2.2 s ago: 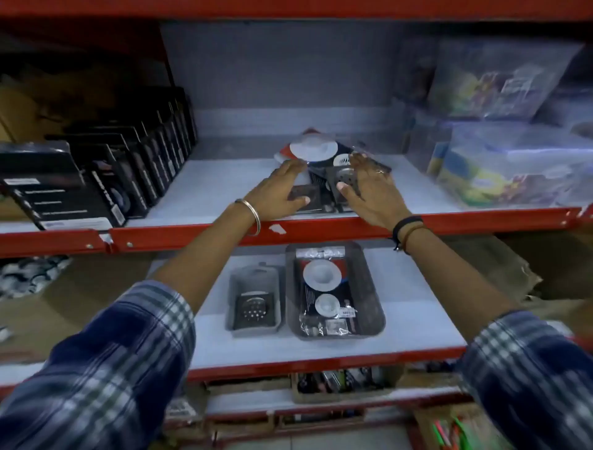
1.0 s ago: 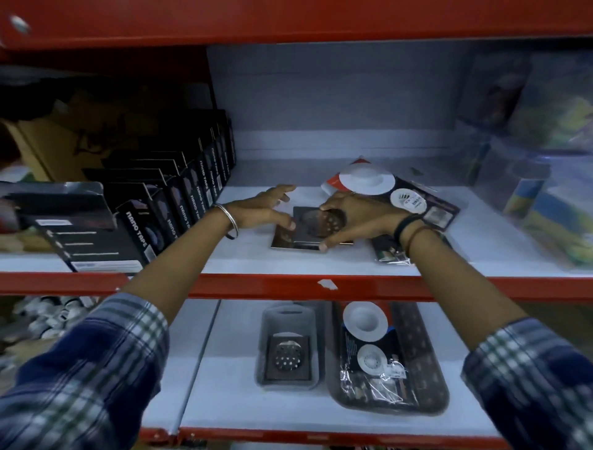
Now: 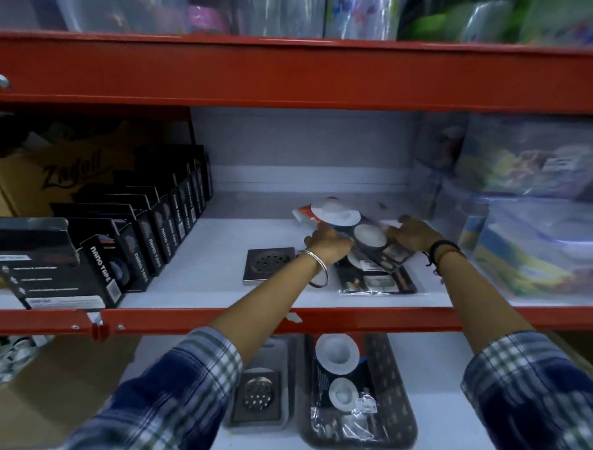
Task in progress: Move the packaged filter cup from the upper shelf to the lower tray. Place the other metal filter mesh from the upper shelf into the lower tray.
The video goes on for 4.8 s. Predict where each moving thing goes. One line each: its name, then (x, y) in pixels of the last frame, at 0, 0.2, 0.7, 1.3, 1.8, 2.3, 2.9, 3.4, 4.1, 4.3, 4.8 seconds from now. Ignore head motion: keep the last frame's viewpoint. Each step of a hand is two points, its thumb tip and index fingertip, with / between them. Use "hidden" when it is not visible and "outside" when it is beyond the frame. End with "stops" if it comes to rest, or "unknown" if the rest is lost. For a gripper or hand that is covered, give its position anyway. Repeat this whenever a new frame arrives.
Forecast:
square metal filter mesh: (270, 263) (270, 263) (270, 263) (270, 263) (270, 263) (266, 263) (247, 373) (254, 385) (224, 412) stops
square metal filter mesh: (255, 273) (255, 273) (255, 273) (255, 273) (255, 273) (255, 273) (255, 273) (255, 273) (255, 273) (265, 268) (245, 314)
packaged white filter cups: (357, 232) (362, 228) (369, 226) (364, 251) stops
left hand: (354, 241)/(337, 232) (362, 223)/(346, 217) (348, 235)/(331, 225) (347, 254)/(327, 249) (255, 252)/(235, 228) (220, 279)/(211, 245) (216, 279)/(207, 246) stops
right hand: (382, 225)/(401, 221) (382, 220)/(391, 225) (392, 227)/(404, 236) (394, 261)/(400, 258) (330, 248)/(336, 230) (262, 285)/(271, 244) (246, 435)/(236, 341) (250, 417)/(259, 364) (255, 315)/(258, 275) (268, 292)/(274, 246) (251, 368)/(240, 293)

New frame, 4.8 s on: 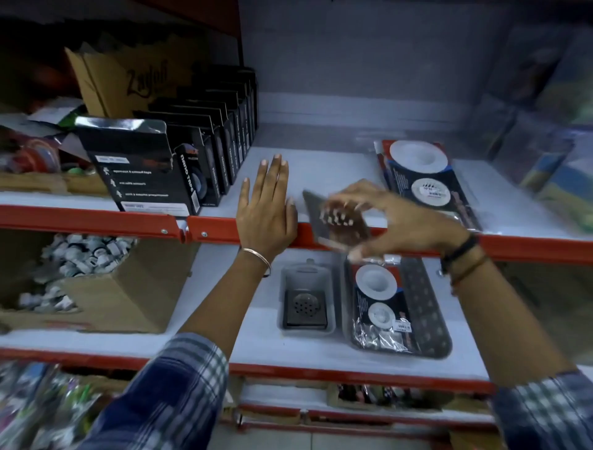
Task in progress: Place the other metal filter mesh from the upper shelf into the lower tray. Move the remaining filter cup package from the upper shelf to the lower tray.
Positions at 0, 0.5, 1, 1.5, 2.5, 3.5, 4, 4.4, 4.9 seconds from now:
square metal filter mesh: (337, 221) (303, 297) stops
packaged white filter cups: (426, 183) (426, 183) (426, 183) (426, 183) (452, 303) (429, 333) (429, 333) hidden hidden
packaged white filter cups: hidden hidden hidden hidden (466, 194) (466, 194) (462, 188) (467, 320) (418, 319)
left hand: (289, 198)/(281, 162) (287, 200)/(278, 162) (287, 204)/(282, 166) (392, 180)/(377, 155) (420, 330)/(421, 335) (441, 201)/(427, 188) (429, 194)/(410, 189) (437, 353)/(417, 316) (399, 351)/(377, 319)
right hand: (347, 265)/(325, 205) (302, 318)/(305, 284) (308, 297)/(314, 277) (450, 211)/(449, 209) (494, 323)/(492, 309) (498, 209)/(500, 200) (498, 188)/(501, 190) (506, 353)/(516, 326) (451, 342)/(460, 329)

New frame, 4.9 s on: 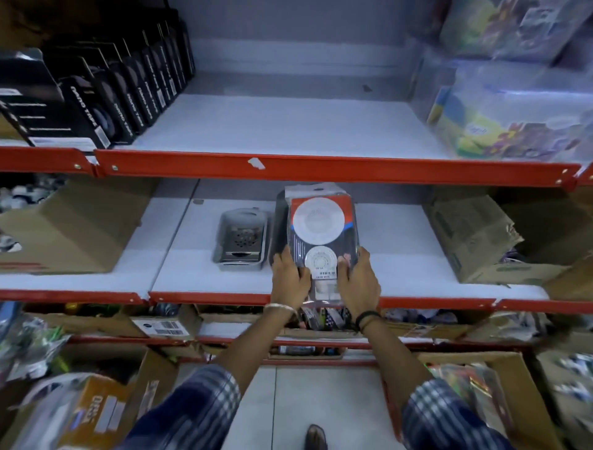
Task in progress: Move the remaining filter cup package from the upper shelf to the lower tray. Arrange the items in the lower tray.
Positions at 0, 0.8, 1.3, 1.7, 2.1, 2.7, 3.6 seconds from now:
square metal filter mesh: (244, 240) (244, 240) (245, 237) (243, 249) (243, 250) (242, 248) (240, 266)
small grey plastic tray: (243, 238) (243, 238) (243, 238) (243, 238) (242, 237) (242, 236) (237, 258)
left hand: (302, 267)/(288, 244) (304, 256)/(293, 238) (237, 245)/(235, 226) (231, 258)/(231, 247) (232, 263)/(239, 226) (231, 263)/(239, 225) (241, 289)/(251, 288)
right hand: (344, 257)/(357, 248) (333, 246)/(349, 234) (257, 236)/(259, 220) (250, 253)/(250, 253) (248, 258)/(249, 233) (243, 257)/(246, 225) (299, 298)/(300, 294)

